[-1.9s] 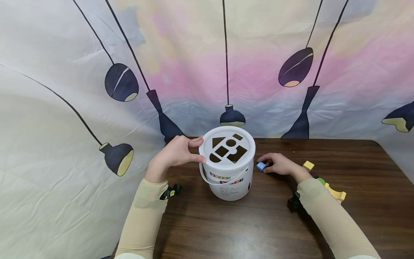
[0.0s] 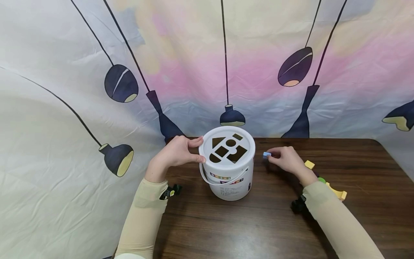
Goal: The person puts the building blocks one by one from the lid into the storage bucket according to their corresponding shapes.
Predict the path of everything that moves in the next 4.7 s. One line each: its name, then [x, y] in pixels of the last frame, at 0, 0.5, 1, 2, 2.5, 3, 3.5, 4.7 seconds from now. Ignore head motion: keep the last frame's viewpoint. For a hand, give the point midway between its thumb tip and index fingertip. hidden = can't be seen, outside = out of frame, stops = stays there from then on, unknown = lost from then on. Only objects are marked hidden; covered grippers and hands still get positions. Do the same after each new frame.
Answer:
small blue rectangular block: [267, 155] [271, 151] [270, 148] [262, 135] [253, 132] [243, 132] [238, 132] [236, 133]
right hand: [263, 156] [267, 150] [266, 147] [258, 134] [250, 131] [239, 131] [233, 131] [232, 133]

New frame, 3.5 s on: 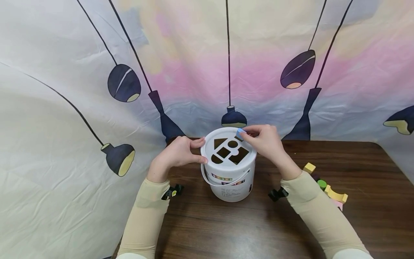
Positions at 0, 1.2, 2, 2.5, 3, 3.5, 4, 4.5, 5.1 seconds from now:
right hand: [235, 132] [234, 134] [235, 134] [236, 134] [237, 134] [259, 137] [288, 151] [305, 163] [308, 168]

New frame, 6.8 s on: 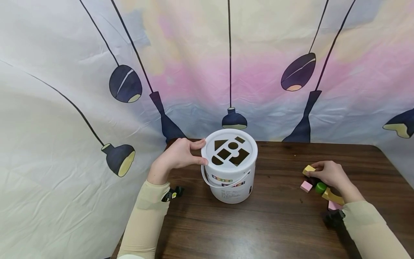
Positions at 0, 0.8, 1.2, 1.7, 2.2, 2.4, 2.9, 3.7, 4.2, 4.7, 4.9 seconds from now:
yellow cube block: [309, 171] [308, 170] [304, 167] [298, 168] [295, 166] [290, 162] [278, 155] [268, 150] [256, 147] [235, 149] [230, 150]
right hand: [307, 171] [306, 169] [300, 167] [295, 167] [292, 164] [288, 161] [277, 154] [266, 149] [253, 146] [232, 148] [226, 148]

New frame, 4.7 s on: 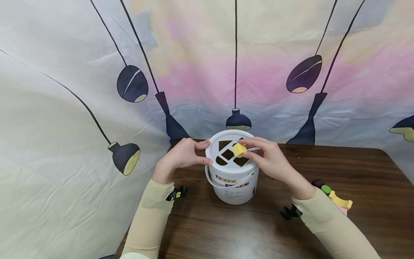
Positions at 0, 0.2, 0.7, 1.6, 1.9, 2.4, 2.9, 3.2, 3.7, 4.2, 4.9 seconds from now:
yellow cube block: [239, 150] [235, 150] [228, 148] [230, 151] [229, 152] hidden hidden hidden hidden hidden hidden
right hand: [236, 149] [230, 148] [224, 146] [225, 150] [224, 150] [225, 150] [224, 150] [225, 150] [231, 144] [261, 141] [301, 162]

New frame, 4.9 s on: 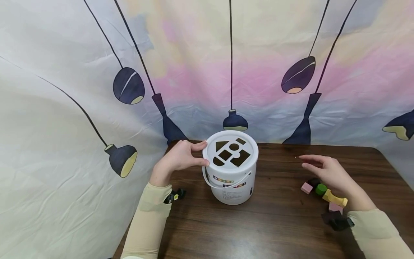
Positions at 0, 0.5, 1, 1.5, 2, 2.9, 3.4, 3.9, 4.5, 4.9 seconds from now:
dark purple cylinder block: [314, 183] [314, 183] [314, 183] [314, 183] [314, 181] [315, 179] [319, 176] [321, 171] [314, 165] [298, 159]
right hand: [297, 162] [310, 175] [312, 179] [308, 180] [307, 182] [309, 178] [312, 173] [311, 168] [305, 165] [289, 159]

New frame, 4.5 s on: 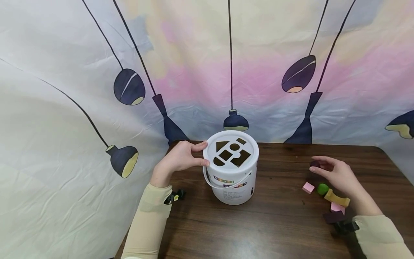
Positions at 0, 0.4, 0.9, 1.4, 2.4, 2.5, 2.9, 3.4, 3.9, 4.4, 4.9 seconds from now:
dark purple cylinder block: [315, 165] [299, 159] [276, 149] [263, 140] [237, 139] [237, 140] [236, 141] [236, 142] hidden hidden hidden
right hand: [307, 164] [290, 158] [269, 147] [255, 139] [229, 138] stops

